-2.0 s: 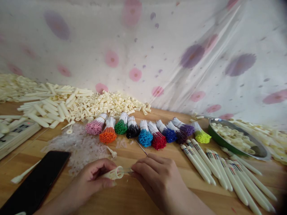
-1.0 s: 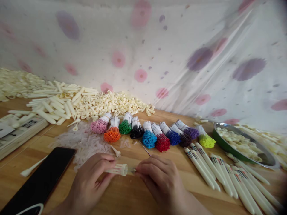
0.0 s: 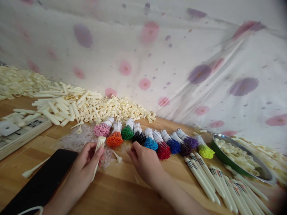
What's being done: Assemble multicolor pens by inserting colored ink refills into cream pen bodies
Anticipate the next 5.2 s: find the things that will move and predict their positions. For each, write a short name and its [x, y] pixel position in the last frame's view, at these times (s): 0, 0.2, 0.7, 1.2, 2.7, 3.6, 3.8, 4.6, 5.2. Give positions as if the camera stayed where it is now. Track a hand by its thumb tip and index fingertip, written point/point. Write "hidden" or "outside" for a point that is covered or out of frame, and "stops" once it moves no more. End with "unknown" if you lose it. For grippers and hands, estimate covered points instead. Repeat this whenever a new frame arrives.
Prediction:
cream pen body: [97, 156] [100, 156] [107, 156] [110, 149] [118, 171] [120, 173] [120, 173] [124, 177] [121, 174]
teal metal tweezers: [150, 173] [150, 174] [153, 177] [153, 177] [153, 177] [153, 177] [153, 177] [153, 177] [148, 168]
orange ink refill: hidden hidden hidden [131, 149] [144, 173] [141, 175] [142, 174] [136, 179] [128, 174]
left hand: [106, 148]/[103, 151] [108, 145]/[106, 147] [113, 140]/[112, 144] [116, 148]/[114, 148] [121, 172]/[123, 168] [124, 173]/[125, 171] [124, 174]/[124, 170] [127, 176]/[128, 174] [126, 177]/[125, 172]
right hand: [131, 150]/[133, 153] [119, 136]/[123, 137] [120, 145]/[121, 140] [139, 166]/[139, 175] [162, 174]/[157, 178] [157, 177]/[152, 181] [159, 177]/[154, 179] [146, 184]/[142, 181] [147, 171]/[150, 169]

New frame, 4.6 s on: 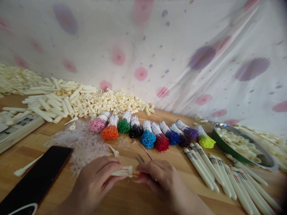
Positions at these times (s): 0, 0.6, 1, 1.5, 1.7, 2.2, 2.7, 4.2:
cream pen body: [117, 172] [114, 169] [112, 169] [114, 171] [114, 170] [114, 170] [115, 174] [117, 176]
teal metal tweezers: [143, 161] [145, 160] [150, 159] [140, 167] [140, 168] [140, 169] [139, 172] [139, 175]
orange ink refill: [130, 174] [121, 169] [119, 168] [121, 169] [121, 170] [119, 170] [120, 174] [121, 178]
left hand: [121, 171]/[122, 169] [119, 172]/[118, 167] [116, 172]/[114, 165] [116, 173]/[116, 167] [117, 173]/[117, 167] [117, 173]/[117, 167] [118, 179]/[116, 173] [121, 180]/[119, 175]
right hand: [139, 179]/[136, 175] [145, 163]/[148, 161] [151, 161]/[147, 157] [156, 175]/[142, 166] [155, 177]/[141, 167] [153, 176]/[142, 167] [152, 180]/[140, 171] [147, 175]/[138, 178]

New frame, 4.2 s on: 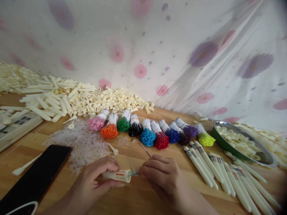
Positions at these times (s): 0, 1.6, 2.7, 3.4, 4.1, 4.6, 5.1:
cream pen body: [116, 175] [104, 158] [115, 143] [118, 152] [122, 159] [122, 159] [124, 161]
teal metal tweezers: [138, 173] [149, 161] stops
green ink refill: hidden hidden hidden [153, 144] [144, 152] [143, 154] [139, 157]
left hand: [120, 178]/[118, 173] [109, 158]/[103, 160] [125, 130]/[120, 135] [120, 159]/[125, 149] [122, 162]/[129, 154] [123, 161]/[129, 154] [125, 164]/[130, 156]
right hand: [146, 173]/[137, 177] [127, 129]/[131, 125] [129, 129]/[129, 130] [172, 140]/[176, 152] [157, 144]/[161, 155] [156, 147]/[159, 157] [150, 150]/[154, 159]

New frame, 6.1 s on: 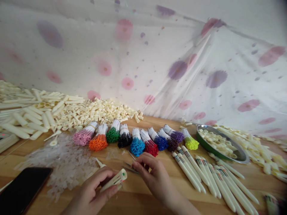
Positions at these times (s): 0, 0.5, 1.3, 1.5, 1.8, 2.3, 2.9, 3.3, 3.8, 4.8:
cream pen body: [113, 181] [110, 181] [110, 188] [110, 188] [109, 189] [105, 198] [105, 198] [106, 195] [111, 183] [105, 172]
teal metal tweezers: [134, 170] [134, 170] [136, 176] [135, 176] [137, 173] [135, 180] [135, 182] [136, 180] [136, 177] [141, 163]
green ink refill: [118, 179] [115, 179] [117, 183] [116, 183] [116, 182] [117, 188] [117, 189] [117, 187] [117, 182] hidden
left hand: [117, 184]/[120, 179] [111, 186]/[119, 177] [113, 186]/[120, 186] [113, 185]/[118, 193] [112, 184]/[118, 194] [111, 182]/[117, 202] [111, 181]/[116, 203] [109, 184]/[115, 196] [115, 187]/[117, 181] [109, 173]/[109, 171]
right hand: [133, 162]/[133, 170] [133, 170]/[136, 165] [146, 179]/[136, 176] [146, 179]/[136, 175] [148, 176]/[138, 172] [147, 181]/[136, 179] [148, 185]/[137, 181] [147, 185]/[137, 181] [140, 175]/[137, 182] [139, 165]/[137, 165]

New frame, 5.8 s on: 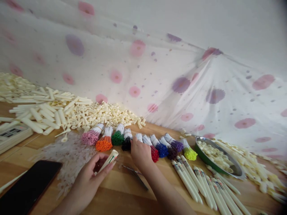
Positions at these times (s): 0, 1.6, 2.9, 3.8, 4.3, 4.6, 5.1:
cream pen body: [107, 163] [124, 157] [118, 178] [121, 184] [116, 179] stops
teal metal tweezers: [137, 176] [137, 176] [137, 176] [137, 176] [139, 171] [145, 166] [152, 163]
black ink refill: hidden hidden [139, 177] [136, 182] [127, 176] [125, 172] [122, 174]
left hand: [114, 161]/[113, 160] [131, 143]/[128, 147] [121, 180]/[123, 174] [121, 187]/[126, 180] [118, 182]/[121, 175] [116, 179]/[118, 172] [119, 180]/[121, 177]
right hand: [133, 141]/[134, 144] [134, 143]/[135, 140] [150, 175]/[150, 182] [144, 180]/[141, 168] [144, 176]/[142, 176] [146, 170]/[143, 166] [152, 163]/[148, 165]

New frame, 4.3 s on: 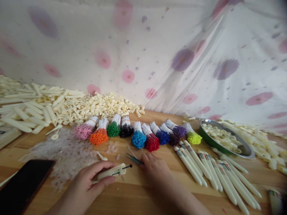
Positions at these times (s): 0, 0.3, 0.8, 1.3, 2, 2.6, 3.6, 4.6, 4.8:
cream pen body: [111, 173] [110, 170] [110, 172] [111, 182] [112, 189] [111, 192] [114, 182] [108, 171] [108, 171]
teal metal tweezers: [138, 161] [142, 156] [149, 153] [142, 168] [136, 175] [136, 179] [135, 180] [144, 171] [144, 171]
black ink refill: [123, 168] [121, 164] [117, 167] [119, 175] [120, 182] [120, 185] [120, 184] [114, 169] [114, 169]
left hand: [113, 176]/[116, 168] [110, 173]/[114, 165] [113, 174]/[116, 169] [115, 181]/[118, 188] [116, 185]/[120, 191] [115, 182]/[117, 198] [116, 188]/[120, 179] [115, 171]/[112, 170] [115, 172]/[112, 170]
right hand: [144, 165]/[141, 165] [144, 160]/[141, 156] [149, 154]/[146, 156] [148, 169]/[141, 165] [147, 179]/[137, 170] [148, 181]/[137, 174] [142, 186]/[135, 182] [139, 139]/[142, 132] [141, 135]/[141, 129]

